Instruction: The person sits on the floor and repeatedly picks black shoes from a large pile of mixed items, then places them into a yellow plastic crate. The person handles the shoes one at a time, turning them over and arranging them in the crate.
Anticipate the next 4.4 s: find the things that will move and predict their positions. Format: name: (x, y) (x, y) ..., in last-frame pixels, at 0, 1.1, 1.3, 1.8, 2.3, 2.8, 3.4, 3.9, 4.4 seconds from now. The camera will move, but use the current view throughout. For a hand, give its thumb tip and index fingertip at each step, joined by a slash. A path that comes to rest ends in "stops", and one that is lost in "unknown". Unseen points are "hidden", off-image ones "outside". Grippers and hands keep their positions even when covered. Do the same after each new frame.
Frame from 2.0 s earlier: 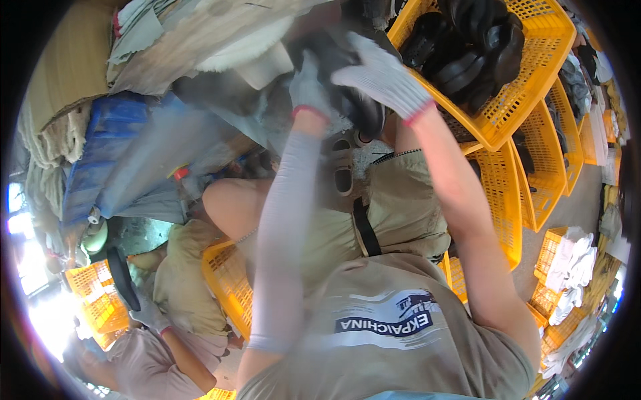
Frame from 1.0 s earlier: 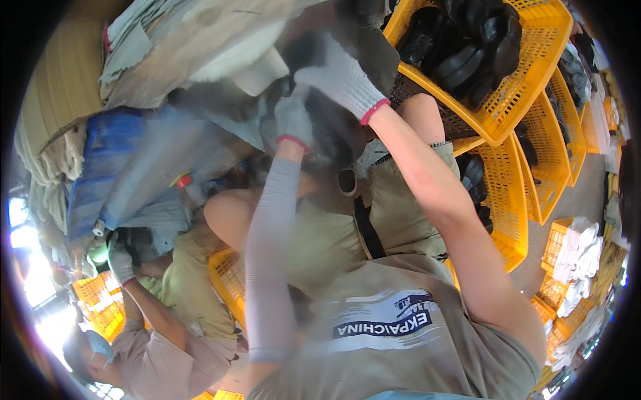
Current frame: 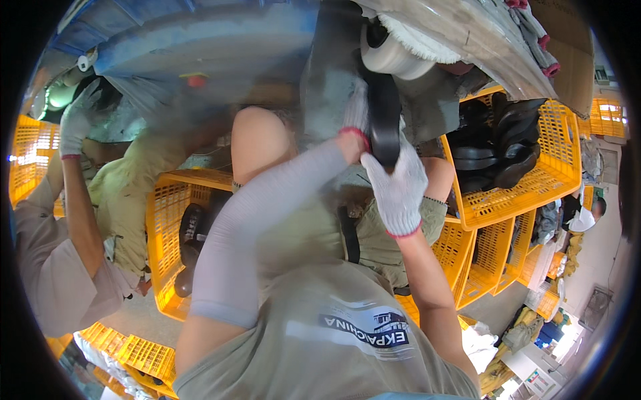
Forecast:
black clog shoe: (383, 112) (381, 121) (369, 91) (367, 134) (366, 121) (363, 143) hidden hidden hidden
black clog shoe: hidden hidden hidden hidden hidden hidden (510, 161) (540, 160) (549, 174)
left hand: (378, 78)/(387, 91) (380, 78)/(384, 83) (368, 69)/(375, 73) (379, 72)/(383, 74) (362, 74)/(369, 71) (344, 76)/(365, 79) (373, 109)/(379, 126) (488, 155)/(476, 147) (490, 170)/(476, 165)
right hand: (364, 137)/(387, 118) (382, 150)/(395, 132) (372, 101)/(384, 94) (370, 118)/(376, 102) (387, 117)/(379, 107) (391, 122)/(382, 119) (500, 131)/(506, 136) (477, 190)/(486, 179) (501, 141)/(523, 145)

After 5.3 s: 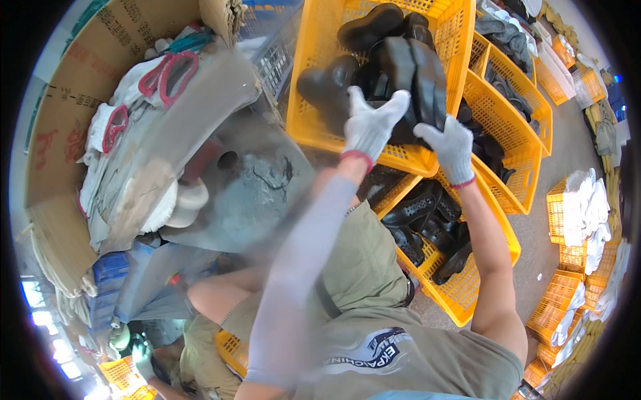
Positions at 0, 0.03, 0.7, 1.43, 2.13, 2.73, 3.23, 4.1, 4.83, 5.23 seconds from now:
stack of black shoes: (413, 85) (402, 86) (390, 90) hidden hidden hidden hidden hidden hidden hidden
black clog shoe: hidden hidden hidden (247, 172) (258, 204) (240, 165) (244, 213) (261, 177) (235, 188) (259, 206)
left hand: (391, 102)/(351, 96) (400, 101)/(363, 95) (412, 106)/(389, 79) (231, 169)/(244, 152) (234, 179)/(236, 174) (225, 164)/(234, 158) (233, 188)/(237, 196) (251, 181)/(263, 190) (223, 179)/(238, 175) (226, 181)/(242, 171)
right hand: (424, 123)/(436, 116) (420, 130)/(430, 123) (415, 127)/(419, 82) (272, 192)/(277, 146) (222, 181)/(232, 150) (244, 177)/(240, 151) (225, 176)/(228, 159) (275, 249)/(256, 229) (236, 226)/(234, 203) (221, 233)/(217, 207)

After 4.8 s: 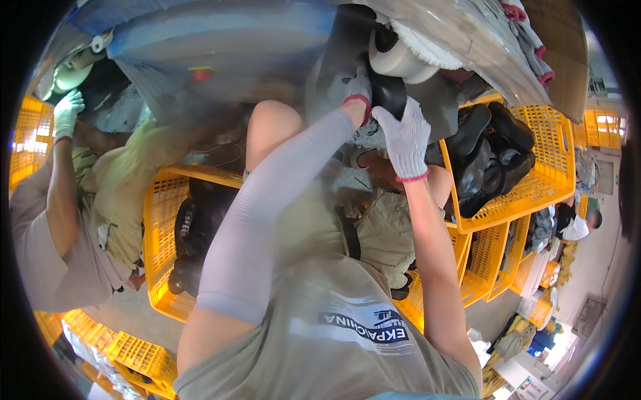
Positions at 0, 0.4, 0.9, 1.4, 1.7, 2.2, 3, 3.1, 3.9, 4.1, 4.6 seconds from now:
black clog shoe: (387, 92) (390, 125) (383, 122) (375, 90) (378, 140) (476, 251) hidden hidden hidden hidden hidden
black clog shoe: hidden hidden hidden hidden hidden hidden (445, 151) (426, 134) (381, 115) (418, 110) (417, 91)
left hand: (374, 72)/(371, 81) (372, 75)/(386, 85) (386, 78)/(391, 84) (370, 70)/(381, 73) (381, 72)/(385, 76) (471, 188)/(472, 196) (454, 131)/(460, 138) (430, 110)/(440, 118) (388, 90)/(375, 75) (408, 69)/(400, 82) (393, 62)/(398, 71)
right hand: (378, 119)/(395, 105) (372, 109)/(387, 90) (388, 152)/(400, 131) (370, 107)/(385, 88) (374, 129)/(381, 102) (521, 151)/(531, 142) (457, 189)/(481, 165) (437, 178)/(458, 152) (415, 80)/(418, 75) (435, 118)/(458, 102) (441, 112)/(459, 98)

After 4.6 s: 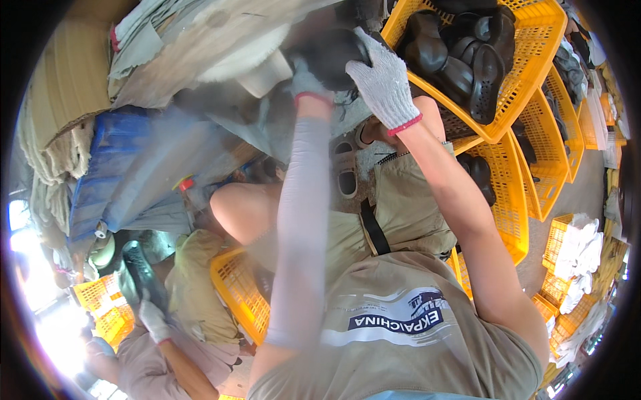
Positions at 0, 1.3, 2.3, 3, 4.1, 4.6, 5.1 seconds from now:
black clog shoe: (329, 58) (323, 99) (325, 110) (314, 98) (316, 128) (491, 153) hidden
left hand: (295, 52)/(311, 51) (302, 85)/(303, 75) (299, 89)/(304, 82) (288, 80)/(304, 78) (261, 87)/(278, 81) (436, 94)/(456, 106) (415, 68)/(425, 75)
right hand: (351, 63)/(357, 33) (315, 99)/(333, 68) (310, 150)/(316, 121) (302, 128)/(296, 96) (292, 126)/(290, 97) (461, 20)/(455, 12) (421, 43)/(428, 40)

